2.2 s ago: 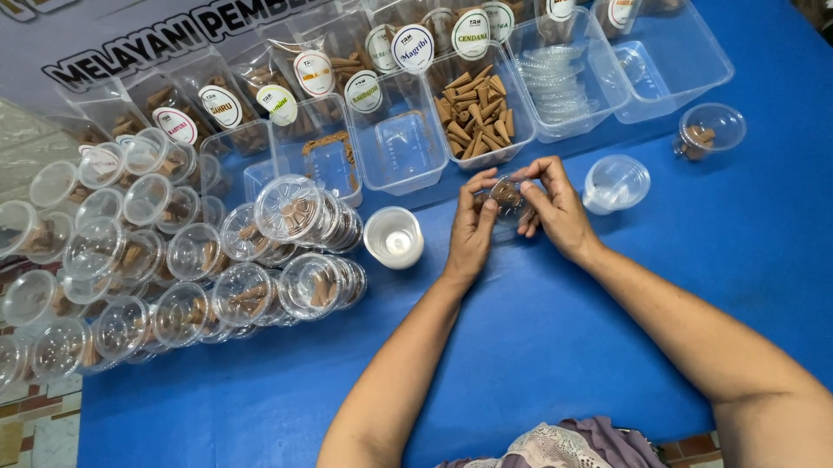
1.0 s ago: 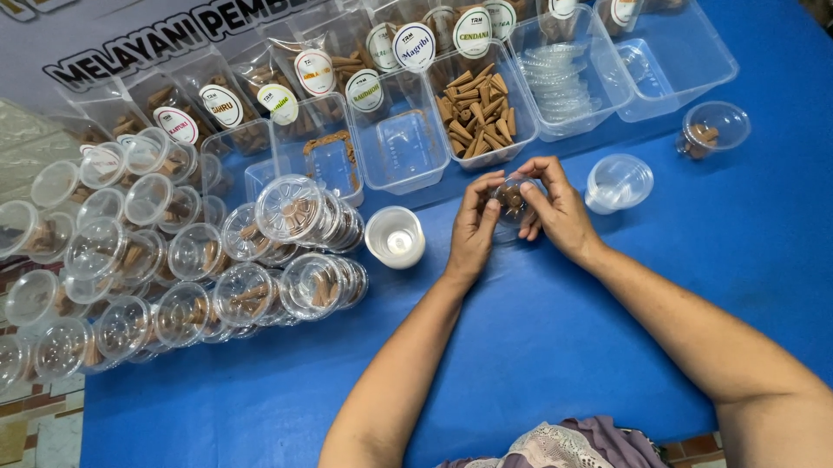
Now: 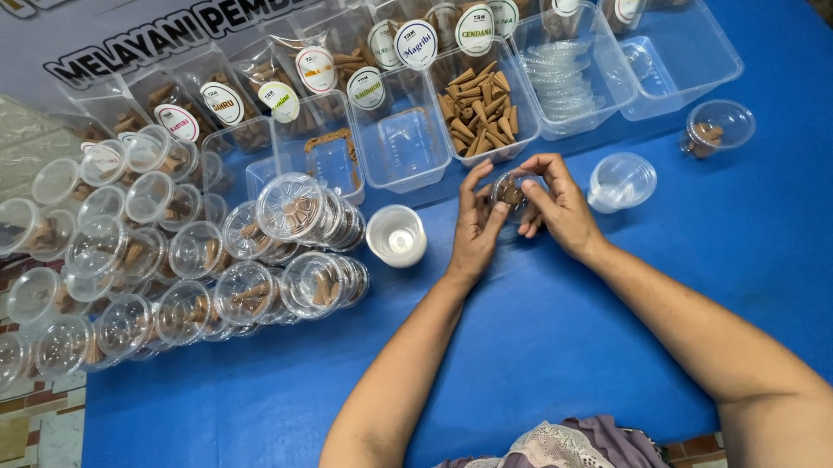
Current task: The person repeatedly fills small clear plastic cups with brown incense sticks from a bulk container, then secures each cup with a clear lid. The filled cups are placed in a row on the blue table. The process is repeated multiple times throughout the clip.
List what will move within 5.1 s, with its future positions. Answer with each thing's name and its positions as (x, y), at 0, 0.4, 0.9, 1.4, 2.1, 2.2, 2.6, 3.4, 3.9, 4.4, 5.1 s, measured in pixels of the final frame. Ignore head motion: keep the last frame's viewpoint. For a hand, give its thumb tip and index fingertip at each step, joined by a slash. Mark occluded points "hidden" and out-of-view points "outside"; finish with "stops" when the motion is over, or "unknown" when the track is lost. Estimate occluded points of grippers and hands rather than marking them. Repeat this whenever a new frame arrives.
clear plastic cup: (513, 200) (513, 201) (510, 195) (505, 189) (626, 123) (728, 74) outside (779, 104) (769, 103) stops
clear round lid: (514, 194) (515, 194) (512, 189) (505, 184) (629, 115) (737, 64) outside (785, 97) (774, 96) stops
right hand: (527, 182)/(525, 166) (526, 183)/(523, 167) (530, 182)/(525, 163) (498, 218)/(520, 150) (591, 156)/(663, 61) (670, 109)/(793, 8) (790, 107)/outside (754, 120)/(817, 79) (782, 135)/outside (639, 156)/(644, 141) (631, 158)/(634, 150)

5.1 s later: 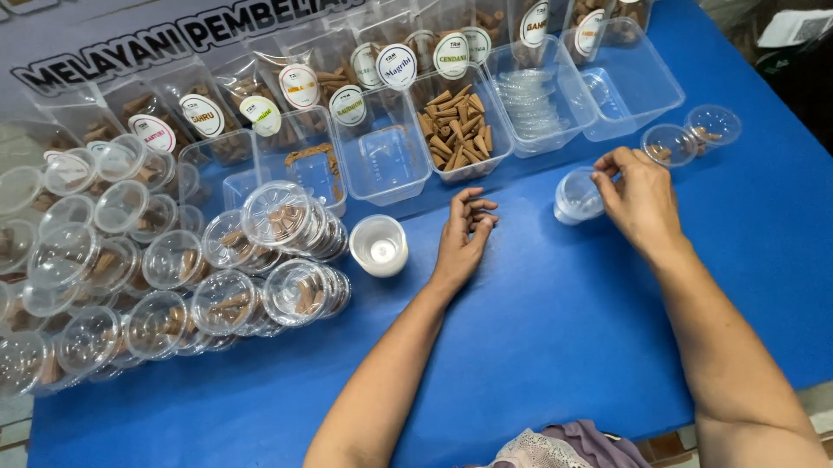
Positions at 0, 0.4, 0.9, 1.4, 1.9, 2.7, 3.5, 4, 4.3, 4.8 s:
clear plastic cup: (582, 194) (564, 193) (458, 202) (455, 196) (457, 198) (458, 198) (470, 210) stops
bunch of brown incense cones: hidden hidden hidden hidden hidden (460, 158) (476, 207) (471, 210) stops
left hand: (488, 218)/(480, 189) (520, 244)/(487, 188) (485, 211)/(443, 180) (479, 210)/(433, 173) (480, 214)/(436, 175) (485, 215)/(442, 179) (494, 223)/(456, 183) (498, 225)/(460, 188) stops
right hand: (596, 176)/(598, 169) (575, 167)/(575, 164) (471, 142)/(474, 133) (449, 165)/(447, 143) (450, 162)/(447, 147) (461, 148)/(458, 135) (473, 192)/(464, 185) (482, 203)/(471, 194) (552, 144)/(542, 146) (489, 200)/(485, 195)

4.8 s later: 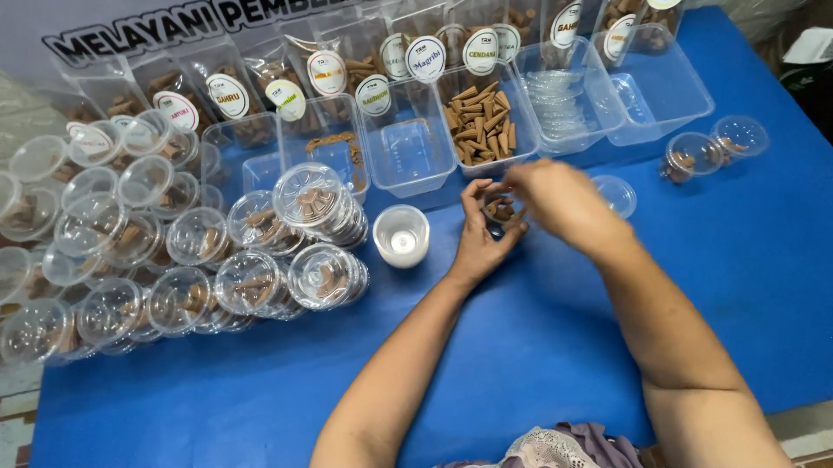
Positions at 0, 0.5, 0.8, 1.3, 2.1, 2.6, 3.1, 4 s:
clear plastic cup: (501, 208) (501, 208) (499, 208) (502, 208) (503, 214) (508, 223) (509, 215) (511, 208)
bunch of brown incense cones: (500, 208) (501, 212) (500, 211) (502, 209) (504, 214) (509, 225) (506, 216) (505, 204)
clear round lid: hidden (563, 58) (564, 62) (529, 203) (503, 208) (508, 218) (511, 210) (512, 203)
left hand: (525, 224)/(492, 185) (522, 225)/(489, 184) (521, 223)/(488, 183) (525, 226)/(489, 179) (487, 197)/(498, 183) (496, 198)/(514, 197) (492, 197)/(497, 191) (493, 201)/(495, 185)
right hand: (519, 196)/(514, 191) (592, 76)/(573, 65) (586, 77)/(580, 75) (550, 203)/(550, 185) (524, 204)/(524, 191) (525, 200)/(521, 200) (531, 197)/(529, 193) (535, 195)/(532, 195)

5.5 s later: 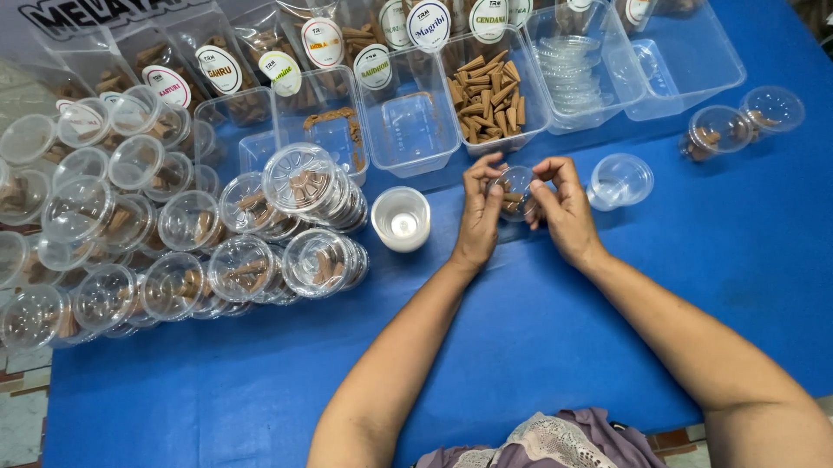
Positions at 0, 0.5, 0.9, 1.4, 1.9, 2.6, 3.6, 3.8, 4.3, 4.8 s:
left hand: (495, 186)/(496, 176) (507, 190)/(499, 171) (505, 187)/(516, 176) (505, 188)/(517, 179) (509, 191)/(507, 183) (498, 184)/(509, 163) (509, 187)/(515, 162) (505, 187)/(497, 169) (517, 194)/(507, 169) (508, 191)/(499, 167)

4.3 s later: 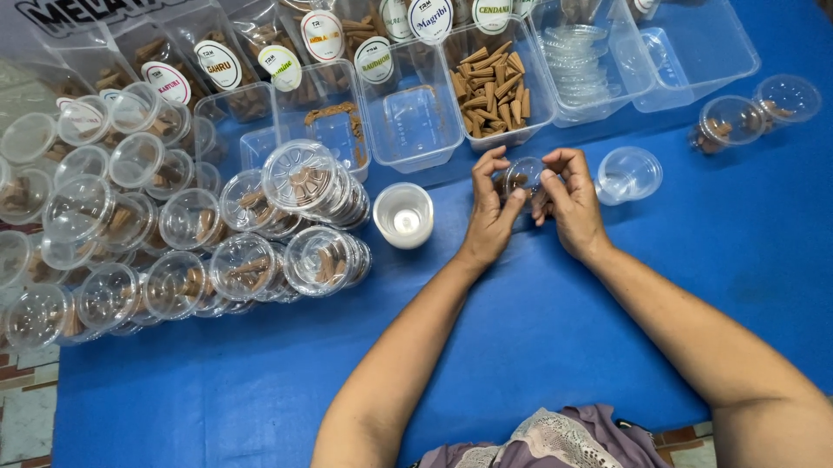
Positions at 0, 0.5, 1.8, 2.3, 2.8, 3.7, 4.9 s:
clear plastic cup: (525, 185) (524, 184) (524, 192) (524, 187) (520, 191) (510, 201) outside
bunch of brown incense cones: (519, 183) (518, 181) (523, 192) (520, 188) (518, 187) (510, 198) outside
clear round lid: (526, 179) (525, 178) (526, 187) (525, 183) (522, 186) (512, 195) outside
left hand: (520, 189)/(510, 164) (511, 186)/(502, 161) (514, 185)/(509, 166) (505, 180)/(507, 164) (504, 180)/(504, 170) (484, 176)/(490, 165) outside
right hand: (547, 172)/(547, 160) (551, 172)/(552, 162) (542, 175)/(545, 163) (548, 173)/(547, 163) (545, 177)/(543, 166) (510, 217)/(524, 159) outside

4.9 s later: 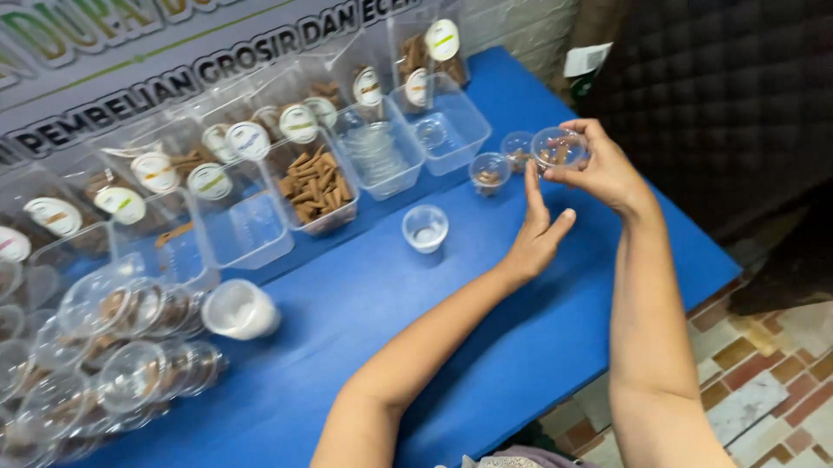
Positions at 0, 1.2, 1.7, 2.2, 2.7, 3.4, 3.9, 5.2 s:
clear plastic cup: (557, 155) (563, 136) (562, 137) (558, 138) (554, 145) stops
bunch of brown incense cones: (556, 155) (563, 139) (562, 138) (558, 141) (553, 151) stops
clear round lid: (560, 148) (565, 130) (563, 131) (560, 133) (557, 140) stops
clear plastic cup: (424, 226) (424, 226) (424, 226) (424, 226) (424, 226) (424, 226) (428, 235) (357, 253)
left hand: (571, 212)/(528, 164) (593, 183)/(551, 149) (592, 186)/(551, 150) (588, 191)/(553, 154) (577, 270)/(581, 218) (387, 280)/(354, 257) (390, 270)/(367, 242) (379, 257)/(337, 242)
right hand: (540, 174)/(558, 128) (559, 156)/(583, 111) (560, 157)/(585, 111) (558, 159)/(584, 115) (581, 169)/(594, 130) (423, 271)/(419, 250) (424, 260)/(422, 257) (341, 257)/(331, 241)

